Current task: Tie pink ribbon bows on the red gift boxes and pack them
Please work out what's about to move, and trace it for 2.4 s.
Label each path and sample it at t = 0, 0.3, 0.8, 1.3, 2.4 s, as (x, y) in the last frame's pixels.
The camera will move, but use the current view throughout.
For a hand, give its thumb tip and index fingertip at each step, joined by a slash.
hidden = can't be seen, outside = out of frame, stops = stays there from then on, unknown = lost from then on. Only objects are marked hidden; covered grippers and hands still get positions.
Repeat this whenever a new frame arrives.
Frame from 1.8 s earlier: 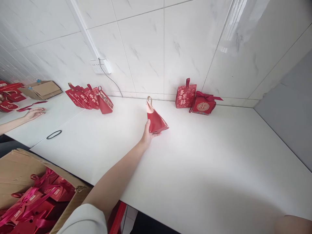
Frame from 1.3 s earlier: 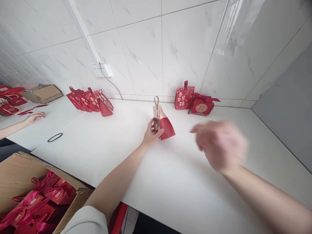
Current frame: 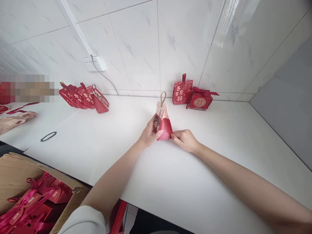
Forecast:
red triangular gift box with cartoon couple: (163, 123) (166, 124) (168, 124) (170, 122) (167, 122)
left hand: (163, 130)/(157, 115) (159, 127)/(163, 122) (156, 123)/(158, 124) (160, 125)/(163, 128) unknown
right hand: (173, 135)/(179, 141) (173, 132)/(176, 137) (176, 123)/(174, 124) (179, 119)/(172, 123) (176, 124)/(169, 121)

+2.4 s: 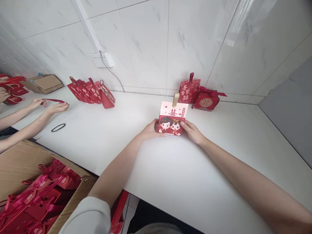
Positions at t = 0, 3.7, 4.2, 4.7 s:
red triangular gift box with cartoon couple: (172, 120) outside stops
right hand: (181, 122)/(174, 119) (177, 133)/(177, 134) stops

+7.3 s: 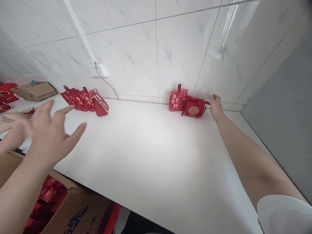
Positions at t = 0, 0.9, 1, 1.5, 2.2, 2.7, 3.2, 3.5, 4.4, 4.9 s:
red gift box with gold emblem and pink bow: (195, 108) (177, 132) (174, 138) (170, 143) (164, 141) (162, 141) (160, 144) stops
left hand: (92, 120)/(83, 104) (144, 128)/(145, 127) (145, 128)/(147, 129) (158, 121)/(161, 117) (153, 126)/(155, 127) (154, 128)/(154, 129) (151, 129)/(149, 137) (154, 130)/(151, 135) (147, 146)/(142, 150) (145, 146)/(140, 149)
right hand: (209, 96)/(211, 96) (192, 101)/(191, 105) (188, 104)/(187, 108) (175, 132)/(189, 141) (173, 131)/(175, 134) (165, 127)/(173, 136) (163, 130)/(161, 130) (158, 135)/(156, 136) (158, 137)/(156, 139) (158, 135)/(156, 134)

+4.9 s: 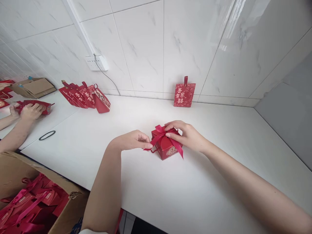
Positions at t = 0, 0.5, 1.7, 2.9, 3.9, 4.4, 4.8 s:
red gift box with gold emblem and pink bow: (166, 143) (167, 142) (167, 145) (166, 145) (165, 144) (161, 147) (163, 142)
left hand: (154, 145)/(148, 149) (163, 129)/(167, 125) (168, 139)/(166, 139) (165, 134)/(157, 141) (159, 133)/(152, 141) (156, 131)/(157, 129) (161, 129)/(159, 129)
right hand: (169, 132)/(166, 131) (175, 127)/(178, 133) (185, 163)/(196, 165) (174, 134)/(179, 140) (175, 134)/(182, 137) (177, 143)/(182, 140) (166, 147)/(176, 147)

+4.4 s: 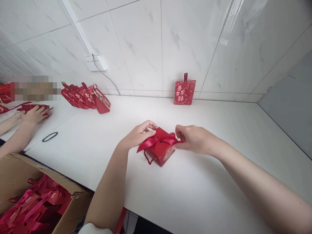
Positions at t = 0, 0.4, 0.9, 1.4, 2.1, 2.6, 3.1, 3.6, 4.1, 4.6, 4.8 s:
red gift box with gold emblem and pink bow: (160, 146) (162, 141) (162, 140) (164, 140) (165, 140) (165, 147) (167, 148) (165, 145) (167, 144) (167, 151) (167, 152)
left hand: (155, 130)/(157, 128) (160, 128)/(158, 128) (167, 135)/(160, 133) (168, 136)/(160, 133) (163, 142)/(158, 139) (157, 128)/(157, 128) (164, 142)/(165, 141) (153, 128)/(152, 131) (151, 138)/(154, 143) (163, 141)/(151, 143) (166, 142)/(152, 142)
right hand: (177, 142)/(182, 138) (166, 147)/(175, 145) (170, 148)/(168, 156) (169, 156)/(168, 165) (177, 128)/(168, 125) (181, 133)/(183, 136) (182, 143)/(183, 145) (177, 161)/(181, 164) (163, 148)/(154, 148) (185, 141)/(186, 145) (187, 152)/(186, 157)

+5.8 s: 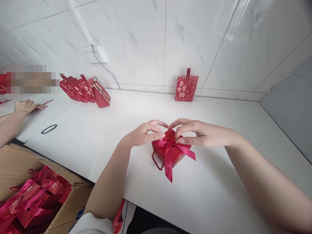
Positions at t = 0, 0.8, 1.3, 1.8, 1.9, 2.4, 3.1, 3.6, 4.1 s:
red gift box with gold emblem and pink bow: (170, 149) (169, 144) (169, 144) (170, 136) (171, 130) (168, 126) (166, 127) (168, 124) (156, 110)
left hand: (166, 136)/(160, 145) (165, 133)/(159, 134) (161, 129)/(157, 131) (156, 139)/(159, 128) (155, 139)/(157, 122) (164, 138)/(163, 118) (165, 140)/(162, 120) (165, 136)/(160, 119) (149, 111)/(149, 108)
right hand: (181, 141)/(180, 145) (182, 137)/(179, 137) (183, 130)/(173, 130) (182, 142)/(171, 113) (181, 136)/(175, 107) (177, 126)/(175, 106) (166, 132)/(164, 132) (171, 128)/(169, 119) (205, 104)/(176, 108)

